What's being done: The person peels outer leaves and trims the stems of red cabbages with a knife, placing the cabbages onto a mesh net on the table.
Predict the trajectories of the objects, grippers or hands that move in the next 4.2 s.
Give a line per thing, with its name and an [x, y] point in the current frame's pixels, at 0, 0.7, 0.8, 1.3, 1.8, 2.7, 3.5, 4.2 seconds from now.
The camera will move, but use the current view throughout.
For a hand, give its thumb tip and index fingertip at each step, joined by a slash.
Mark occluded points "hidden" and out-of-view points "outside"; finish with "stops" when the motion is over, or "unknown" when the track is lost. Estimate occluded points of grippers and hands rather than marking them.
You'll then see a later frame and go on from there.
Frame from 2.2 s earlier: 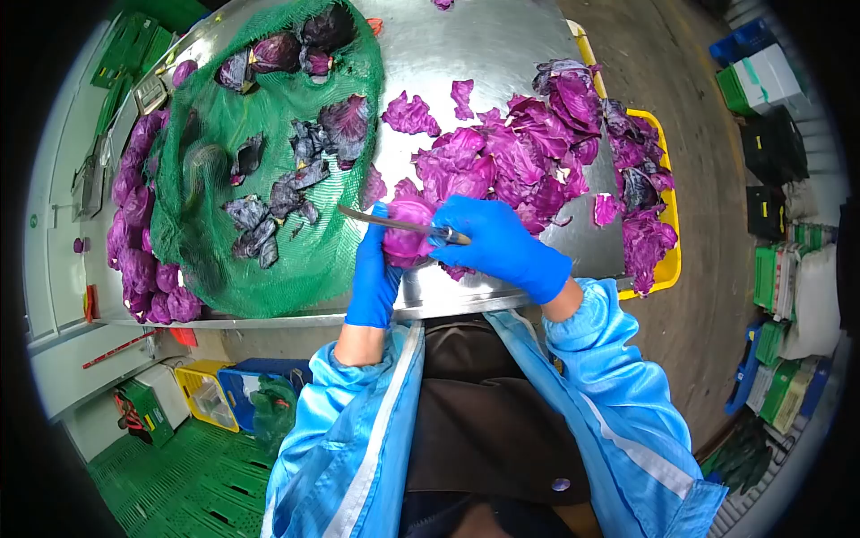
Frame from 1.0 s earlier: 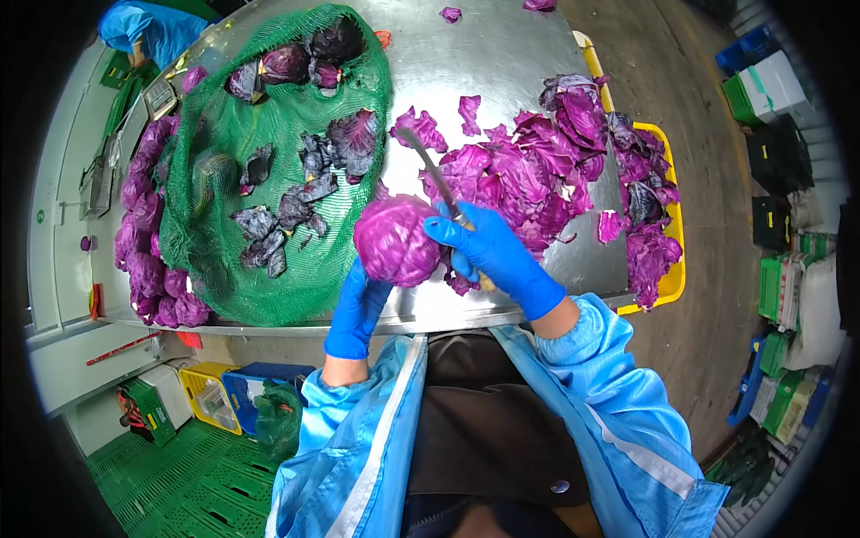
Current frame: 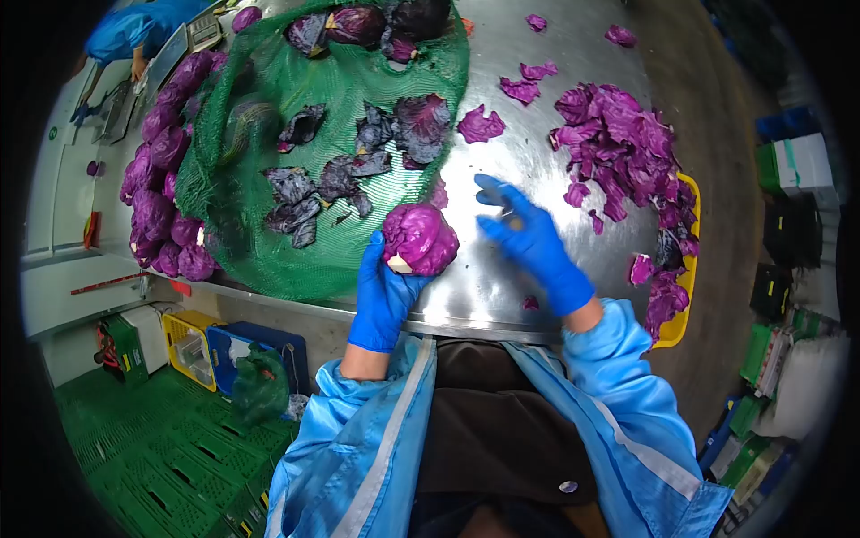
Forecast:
curved knife: [503, 208] [562, 248] [555, 242] [528, 249] [574, 236] [602, 237] [609, 236] [645, 210]
small red cabbage: [419, 239] [522, 254] [523, 261] [526, 252] [519, 258] [487, 263] [488, 282] [458, 290]
left hand: [373, 235]/[405, 219] [521, 299]/[492, 211] [536, 300]/[516, 212] [536, 276]/[515, 216] [529, 289]/[504, 223] [479, 282]/[468, 227] [456, 252]/[511, 263] [425, 260]/[483, 262]
right hand: [480, 220]/[481, 188] [553, 244]/[529, 242] [556, 246]/[532, 248] [534, 278]/[560, 252] [559, 231]/[561, 233] [589, 242]/[610, 214] [585, 247]/[594, 214] [610, 251]/[605, 233]

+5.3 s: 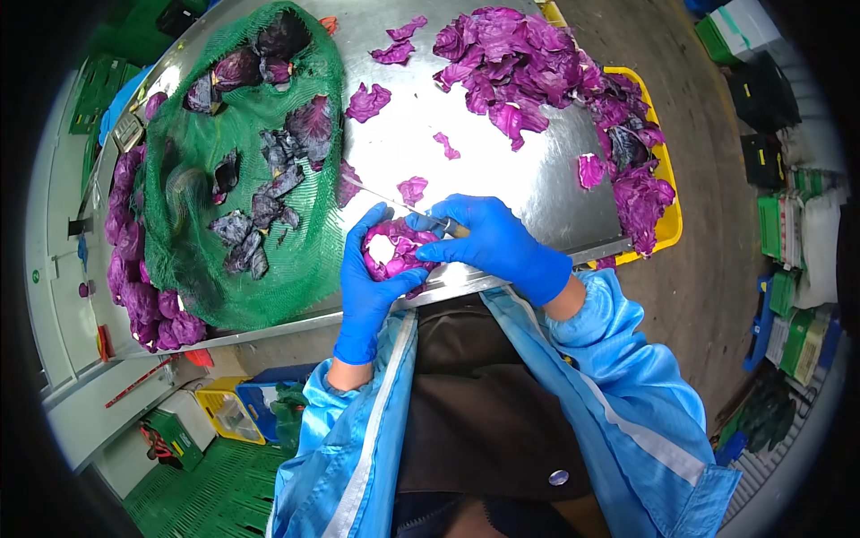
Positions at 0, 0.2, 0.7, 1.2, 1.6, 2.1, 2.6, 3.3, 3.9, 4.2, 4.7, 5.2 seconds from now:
curved knife: [403, 208] [406, 223] [417, 222] [390, 193] [383, 214] [432, 196] [431, 210] [402, 206] [353, 172] [438, 143] [465, 142] [467, 140]
small red cabbage: [399, 254] [406, 259] [406, 256] [385, 242] [384, 241] [370, 242] [376, 245] [379, 250] [312, 235] [209, 229] [136, 271] [135, 271]
left hand: [423, 275]/[380, 214] [427, 280]/[392, 215] [405, 263]/[390, 215] [361, 242]/[379, 218] [381, 243]/[366, 210] [330, 232]/[386, 215] [361, 259]/[357, 220] [321, 234]/[379, 228] [347, 262]/[305, 206] [219, 247]/[203, 225] [149, 270]/[143, 276] [194, 109]/[185, 103]
right hand: [424, 248]/[423, 216] [439, 258]/[432, 235] [435, 238]/[432, 214] [404, 242]/[414, 204] [416, 239]/[427, 224] [406, 225]/[400, 163] [406, 231]/[413, 210] [379, 222]/[381, 213] [342, 213]/[345, 204] [427, 160]/[426, 161] [448, 161]/[445, 167] [451, 158]/[446, 168]

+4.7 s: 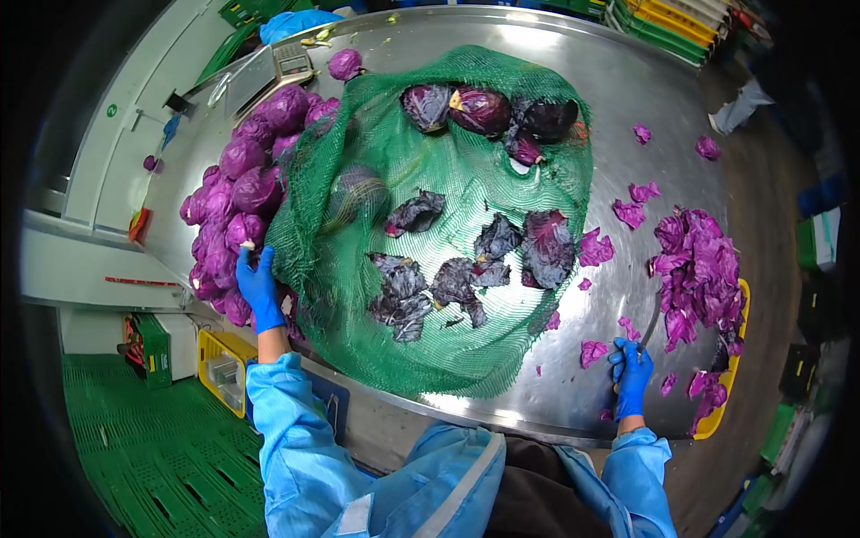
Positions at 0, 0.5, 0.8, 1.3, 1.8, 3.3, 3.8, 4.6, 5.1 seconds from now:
curved knife: [648, 334] [649, 332] [648, 336] [647, 335] [646, 332] [614, 370] [657, 357] [646, 331] [632, 364]
larger red cabbage: [480, 110] [480, 110] [487, 109] [483, 179] [584, 371] [593, 375] [586, 369] [585, 380] [604, 373]
left hand: [267, 247]/[249, 241] [435, 127]/[426, 109] [501, 119]/[492, 82] [509, 199]/[488, 146] [575, 402]/[623, 375] [608, 413]/[585, 348] [600, 400]/[592, 341] [588, 412]/[593, 352] [617, 406]/[608, 339]
right hand: [629, 342]/[621, 342] [632, 341]/[621, 344] [632, 342]/[622, 343] [630, 342]/[622, 343] [630, 348]/[623, 348] [608, 394]/[614, 367] [648, 363]/[655, 347] [637, 355]/[644, 353] [625, 392]/[642, 362]

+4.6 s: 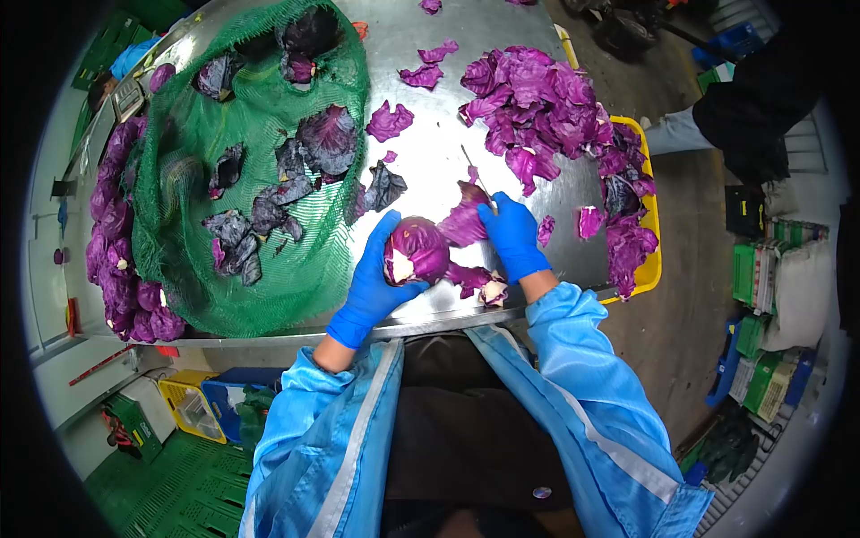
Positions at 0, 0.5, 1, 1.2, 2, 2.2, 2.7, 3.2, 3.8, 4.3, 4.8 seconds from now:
curved knife: [480, 180] [449, 213] [505, 171] [450, 212] [505, 201] [530, 197] [514, 234] [484, 209] [475, 220] [468, 229] [500, 218]
larger red cabbage: [417, 252] [443, 238] [432, 239] [441, 236] [438, 246] [428, 238] [420, 233] [450, 228] [460, 230] [442, 232] [451, 238]
left hand: [425, 283]/[394, 215] [463, 268]/[416, 198] [446, 269]/[399, 202] [456, 261]/[422, 187] [452, 273]/[412, 211] [447, 265]/[398, 208] [437, 255]/[394, 200] [466, 255]/[420, 196] [475, 257]/[446, 198] [457, 260]/[417, 201] [448, 272]/[444, 202]
right hand: [479, 208]/[491, 205] [452, 245]/[469, 209] [500, 198]/[515, 177] [451, 247]/[486, 196] [493, 200]/[500, 201] [498, 217]/[536, 196] [501, 252]/[498, 224] [468, 230]/[486, 196] [485, 190]/[496, 184] [447, 245]/[478, 206] [486, 236]/[509, 190]

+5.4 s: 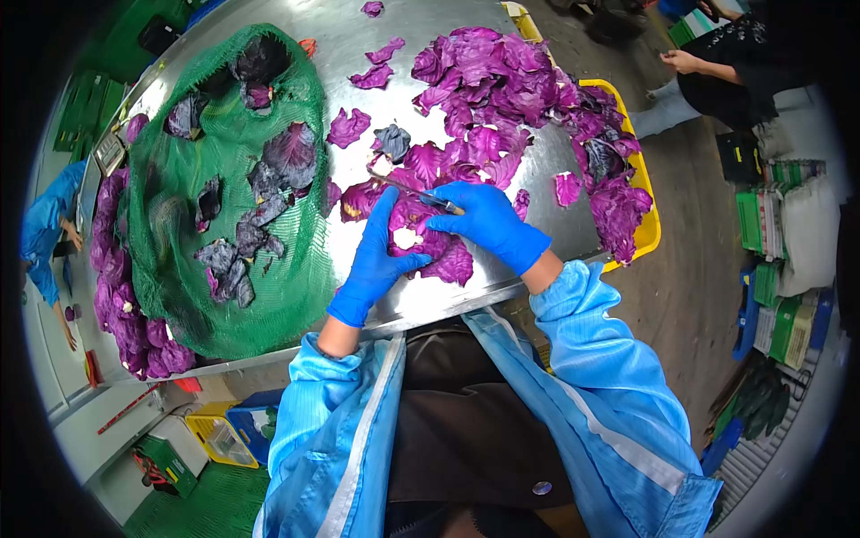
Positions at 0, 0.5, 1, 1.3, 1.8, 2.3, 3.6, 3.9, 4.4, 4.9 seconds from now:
curved knife: [417, 195] [476, 153] [419, 187] [429, 180] [460, 181] [415, 169] [433, 199] [408, 229] [435, 185] [430, 224]
larger red cabbage: [417, 231] [407, 245] [375, 224] [348, 241] [318, 275] [257, 274] [388, 230] [404, 222] [402, 234] [395, 230]
pile of purple cabbage leaves: [486, 89] [486, 89] [486, 89] [486, 89] [485, 102] [493, 109] stops
left hand: [427, 260]/[389, 196] [423, 266]/[379, 216] [332, 241]/[359, 212] [310, 273]/[339, 225] [266, 301]/[305, 222] [242, 270]/[270, 227] [416, 252]/[361, 203] [430, 243]/[382, 199] [428, 254]/[376, 209] [431, 252]/[364, 203]
right hand: [429, 222]/[427, 194] [472, 182]/[479, 181] [414, 220]/[415, 212] [419, 243]/[405, 201] [457, 195]/[455, 199] [408, 188]/[404, 193] [428, 226]/[448, 189] [428, 251]/[434, 209] [428, 187]/[437, 196] [406, 240]/[429, 199]

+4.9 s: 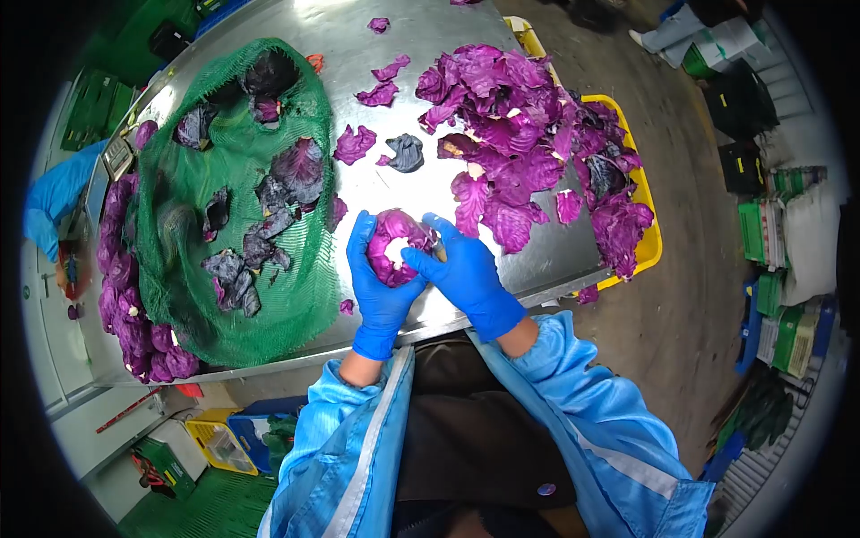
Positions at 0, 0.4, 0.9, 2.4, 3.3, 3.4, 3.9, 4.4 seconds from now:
curved knife: [433, 242] [492, 203] [430, 209] [402, 244] [399, 235] [393, 230] [478, 174] [466, 200]
larger red cabbage: [399, 247] [383, 255] [382, 262] [363, 275] [407, 248] [404, 247] [398, 272] [369, 256]
left hand: [434, 269]/[369, 221] [341, 252]/[365, 235] [335, 257]/[394, 238] [333, 301]/[339, 236] [439, 266]/[398, 229] [436, 264]/[394, 229] [427, 304]/[363, 238] [338, 263]/[347, 243]
right hand: [409, 257]/[432, 218] [483, 244]/[460, 216] [433, 258]/[427, 195] [395, 251]/[403, 285] [420, 253]/[428, 222] [418, 246]/[426, 224] [473, 198]/[489, 192] [459, 236]/[448, 223]

